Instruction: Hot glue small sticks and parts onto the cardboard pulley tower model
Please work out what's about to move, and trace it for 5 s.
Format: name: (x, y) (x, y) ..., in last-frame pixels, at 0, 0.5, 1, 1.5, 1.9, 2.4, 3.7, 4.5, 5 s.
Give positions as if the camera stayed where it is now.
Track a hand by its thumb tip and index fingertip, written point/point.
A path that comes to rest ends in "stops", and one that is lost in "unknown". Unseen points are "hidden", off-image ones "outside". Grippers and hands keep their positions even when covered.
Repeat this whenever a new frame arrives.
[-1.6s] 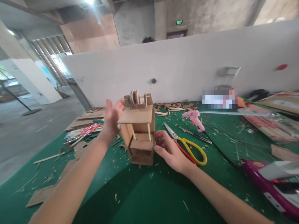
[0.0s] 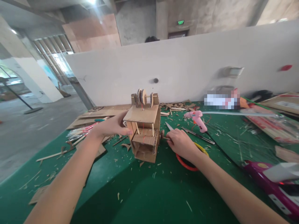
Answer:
left hand: (134, 133)/(143, 110) (133, 134)/(141, 112) (132, 135)/(140, 115) (132, 136)/(141, 118) (133, 136)/(142, 117) (134, 136)/(143, 115) unknown
right hand: (169, 138)/(169, 141) (169, 137)/(170, 141) (169, 133)/(170, 135) (168, 131)/(170, 133) (168, 132)/(169, 134) (170, 133)/(169, 132) (166, 139)/(163, 130) (173, 129)/(170, 128) (176, 132)/(170, 132)

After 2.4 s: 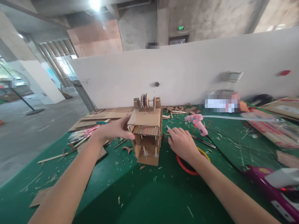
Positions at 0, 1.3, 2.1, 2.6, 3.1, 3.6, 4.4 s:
cardboard pulley tower model: (147, 130) (145, 132) (145, 131) (147, 130) (149, 127) (149, 127) (152, 120)
right hand: (171, 137)/(169, 135) (167, 142)/(164, 134) (174, 132)/(171, 131) (177, 135)/(171, 135) (177, 146)/(170, 146) (203, 136)/(212, 143) (194, 126)/(195, 125)

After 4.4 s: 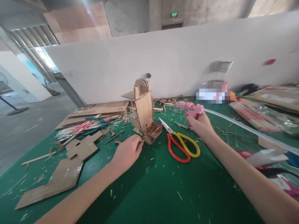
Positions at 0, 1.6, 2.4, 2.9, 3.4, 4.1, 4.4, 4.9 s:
cardboard pulley tower model: (144, 113) (145, 109) (145, 108) stops
pink hot glue gun: (192, 109) hidden (163, 141) stops
left hand: (141, 143)/(142, 145) (140, 142)/(141, 144) (141, 143)/(140, 146) (140, 140)/(138, 145) (139, 140)/(137, 140) (137, 137)/(136, 138) (137, 138)/(136, 140) (140, 142)/(137, 145)

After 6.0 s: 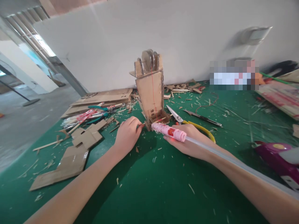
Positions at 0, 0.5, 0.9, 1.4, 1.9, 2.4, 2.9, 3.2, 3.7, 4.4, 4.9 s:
left hand: (142, 125)/(140, 128) (144, 127)/(142, 129) (145, 131)/(143, 133) (145, 132)/(143, 135) (142, 128)/(142, 131) (139, 125)/(141, 128) (141, 127)/(142, 130) (142, 128)/(142, 131) (143, 129)/(143, 132) (142, 129)/(142, 131) (146, 132)/(141, 135)

